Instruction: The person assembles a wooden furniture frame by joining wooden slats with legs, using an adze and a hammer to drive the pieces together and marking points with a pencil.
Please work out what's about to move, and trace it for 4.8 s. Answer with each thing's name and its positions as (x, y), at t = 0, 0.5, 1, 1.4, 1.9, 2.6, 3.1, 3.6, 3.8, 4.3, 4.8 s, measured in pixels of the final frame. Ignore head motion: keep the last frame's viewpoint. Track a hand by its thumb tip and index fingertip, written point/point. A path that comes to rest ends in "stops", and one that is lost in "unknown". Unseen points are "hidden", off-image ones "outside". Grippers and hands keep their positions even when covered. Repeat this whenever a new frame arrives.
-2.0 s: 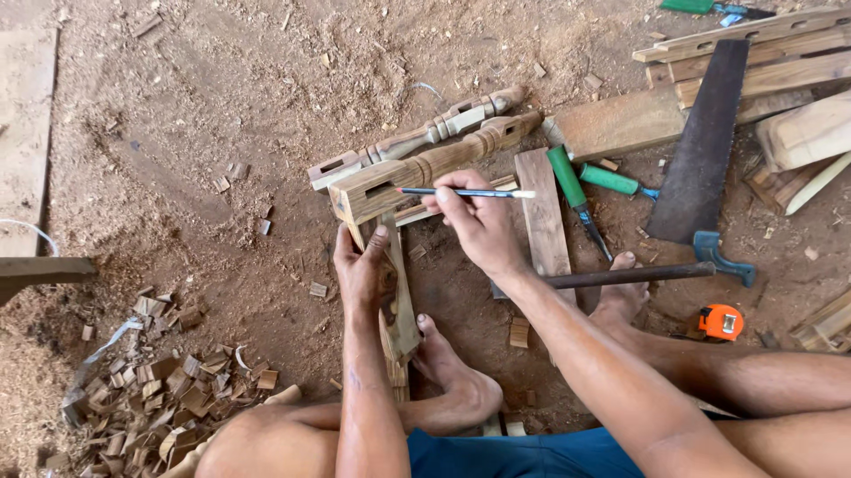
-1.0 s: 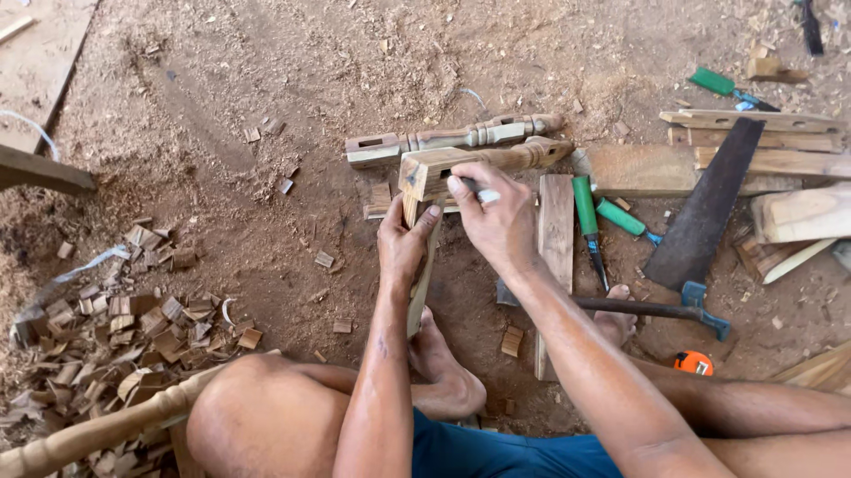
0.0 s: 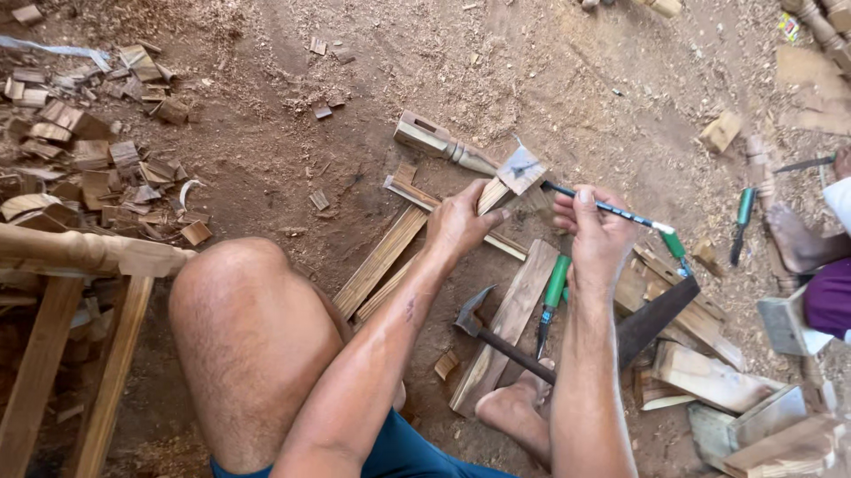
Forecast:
black and blue pencil: (608, 207) (599, 208) (602, 203) (592, 200) (500, 277) (463, 292) stops
brown turned wooden leg: (524, 179) (526, 182) (526, 180) (520, 176) (520, 171) (539, 166) (598, 171) (599, 201) (612, 200) (675, 210) (686, 218)
wooden slat with tenon ends: (432, 252) (429, 249) (427, 251) (442, 237) (429, 231) (449, 209) (507, 89) (548, 107) (506, 69) (545, 102) (560, 125)
adze hammer with dark handle: (512, 352) (512, 352) (512, 352) (512, 352) (512, 352) (525, 317) (527, 331) (525, 338) stops
left hand: (508, 214)/(493, 186) (506, 216)/(491, 186) (505, 213)/(492, 185) (500, 210)/(490, 185) (453, 201)/(431, 189) (444, 167)/(440, 142) (495, 93)/(500, 54) outside outside (532, 36)/(517, 40) (545, 69)/(525, 76)
right hand: (584, 189)/(579, 187) (576, 189)/(574, 189) (580, 189)/(575, 187) (568, 186)/(565, 184) (491, 273)/(495, 284) (503, 299)/(505, 286) (502, 310)/(502, 295) (501, 276)/(507, 260) (574, 254)/(568, 228) (667, 256)/(665, 229) (676, 264)/(672, 240)

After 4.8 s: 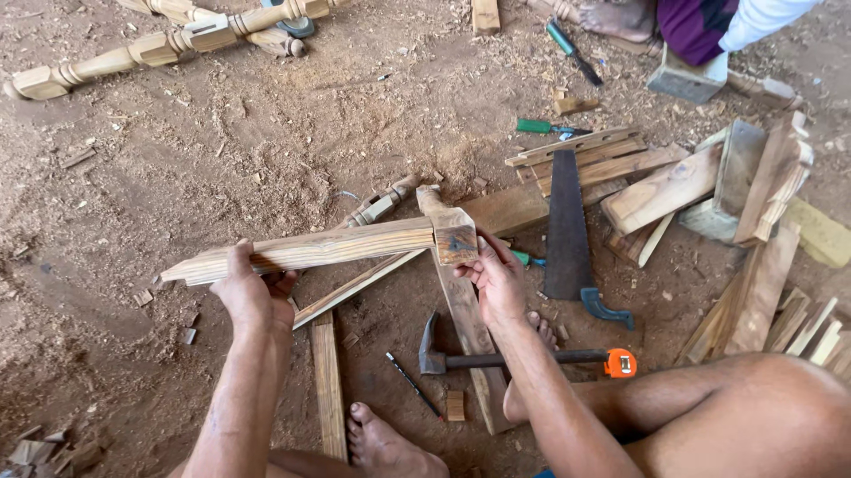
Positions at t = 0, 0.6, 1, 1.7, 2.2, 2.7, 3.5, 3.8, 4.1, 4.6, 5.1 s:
brown turned wooden leg: (444, 219) (454, 222) (397, 266) (359, 258) stops
wooden slat with tenon ends: (303, 251) (309, 253) (266, 240) (272, 240) (254, 259) (255, 260) (251, 263) (252, 261) (249, 260) (149, 275) (285, 231)
adze hammer with dark handle: (512, 358) (512, 358) (512, 358) (509, 366) (395, 300) (369, 301) (365, 307) (358, 310) (361, 313) (405, 344) (387, 349)
left hand: (244, 244)/(244, 254) (249, 246)/(243, 258) (243, 212)/(227, 213) (281, 241)/(258, 224) (273, 262)/(245, 234) (281, 265)/(256, 239) (269, 268)/(245, 245) (280, 265)/(254, 243) (273, 263)/(247, 239) (67, 258)/(34, 266) (198, 260)/(210, 254)
right hand: (483, 245)/(472, 228) (491, 242)/(478, 228) (445, 326)/(444, 320) (435, 383)/(449, 371) (366, 320)/(378, 314) (350, 305)/(365, 303) (343, 304)/(361, 301) (343, 310)/(362, 308) (341, 312)/(360, 309) (380, 342)/(397, 349) (316, 245)/(326, 174)

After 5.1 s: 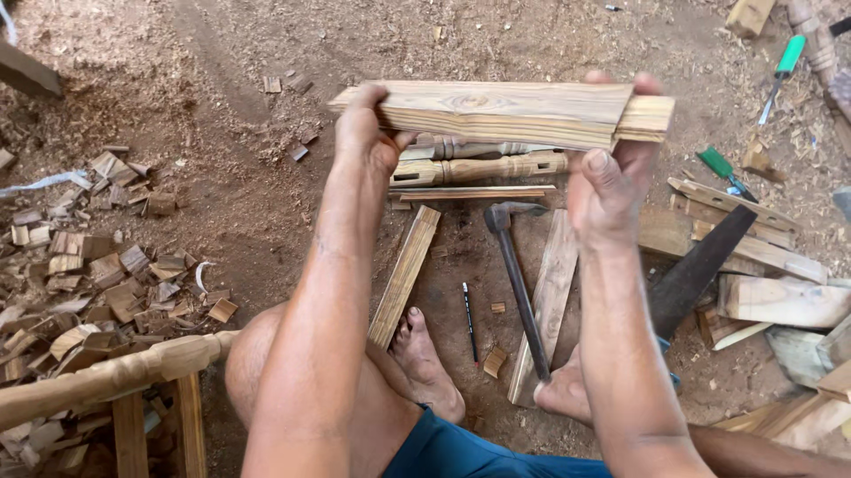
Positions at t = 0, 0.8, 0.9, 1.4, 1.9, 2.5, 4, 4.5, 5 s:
wooden slat with tenon ends: (503, 113) (467, 77) (467, 76) (468, 76) (464, 79) (437, 61) (411, 81) (412, 89) (419, 95)
adze hammer with dark handle: (517, 283) (517, 283) (517, 283) (517, 283) (517, 283) (517, 283) (528, 41) hidden hidden
left hand: (374, 87)/(382, 87) (431, 126)/(429, 89) (434, 127)/(430, 89) (432, 121)/(432, 85) (431, 121)/(430, 86) (426, 112)/(413, 70) (415, 99)/(399, 44) (416, 105)/(405, 61) (419, 112)/(407, 71)
right hand: (583, 158)/(622, 79) (460, 68)/(518, 24) (460, 66)/(517, 23) (467, 66)/(524, 17) (465, 68)/(527, 16) (410, 61)/outside (534, 39)/(537, 19) unknown

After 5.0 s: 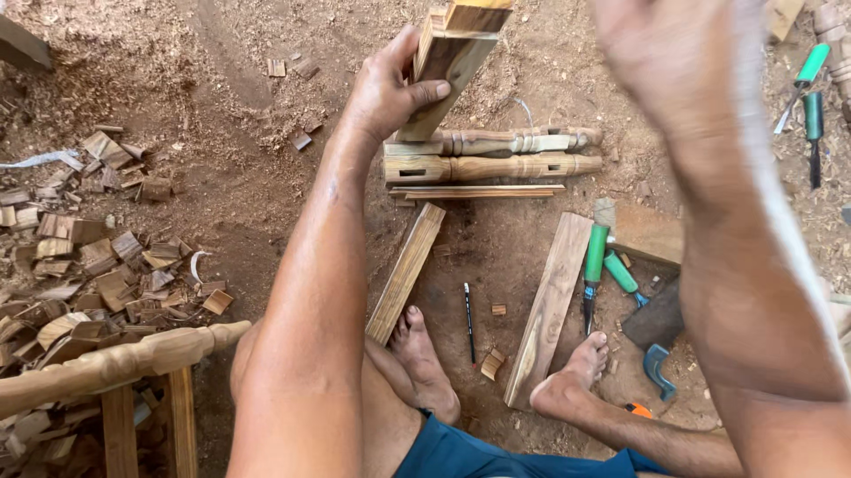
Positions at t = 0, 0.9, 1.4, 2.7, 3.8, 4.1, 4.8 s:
black and blue pencil: (469, 323) (469, 323) (469, 323) (469, 323) (490, 281) (571, 265) (525, 248)
pale two-tone turned wooden leg: (492, 142) (492, 142) (492, 142) (511, 122) (551, 177) (534, 183) (512, 179)
wooden slat with tenon ends: (448, 66) (439, 65) (436, 61) outside (389, 20) (401, 11) (355, 13)
adze hammer with dark handle: hidden outside outside (582, 318) (600, 300) stops
left hand: (446, 85)/(436, 38) (435, 88)/(429, 46) (431, 87)/(425, 42) (414, 89)/(395, 64) (434, 166)/(403, 126) (415, 163)/(382, 119) (386, 140)/(354, 104)

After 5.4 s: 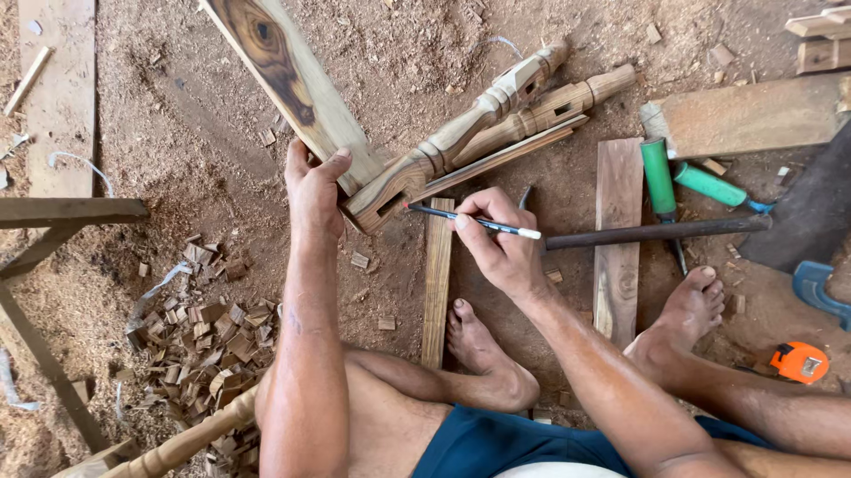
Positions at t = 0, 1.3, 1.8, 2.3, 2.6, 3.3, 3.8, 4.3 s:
black and blue pencil: (473, 220) (416, 243) (445, 214) (440, 225) (492, 199) (448, 262) stops
pale two-tone turned wooden leg: (459, 133) (458, 133) (454, 132) (459, 134) (447, 137) (434, 124) (398, 159) (407, 115)
wooden slat with tenon ends: (282, 69) (279, 63) (274, 56) (285, 51) (296, 51) (299, 45) (303, 71) (294, 92)
adze hammer with dark handle: (632, 234) (632, 234) (632, 234) (632, 234) (632, 234) (636, 249) (565, 275) (460, 198)
left hand: (342, 155)/(319, 130) (340, 149)/(318, 128) (338, 149)/(316, 128) (344, 147)/(319, 121) (345, 122)/(322, 108) (346, 95)/(307, 72) (325, 92)/(277, 41) (307, 99)/(287, 66)
right hand: (461, 215)/(465, 213) (403, 234)/(401, 230) (422, 215)/(418, 209) (419, 225)/(417, 221) (489, 195)/(492, 219) (548, 255)/(571, 231) (499, 248)/(522, 259) (446, 203)/(468, 202)

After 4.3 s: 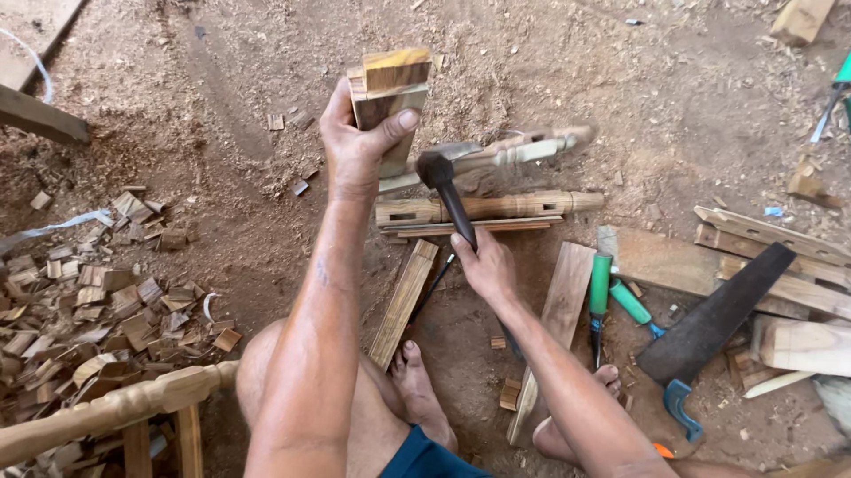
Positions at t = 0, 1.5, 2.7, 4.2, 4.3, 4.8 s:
pale two-tone turned wooden leg: (481, 158) (482, 166) (554, 141) stops
wooden slat with tenon ends: (392, 106) (398, 104) hidden (527, 282) (526, 282) (543, 273)
adze hammer with dark handle: (468, 236) (458, 229) (737, 329) (761, 394) (760, 390) (728, 374)
right hand: (451, 238)/(464, 241) (448, 230)/(461, 237) (720, 301)/(730, 313) (779, 364)/(787, 377) (778, 368)/(785, 380) (742, 354)/(756, 362)

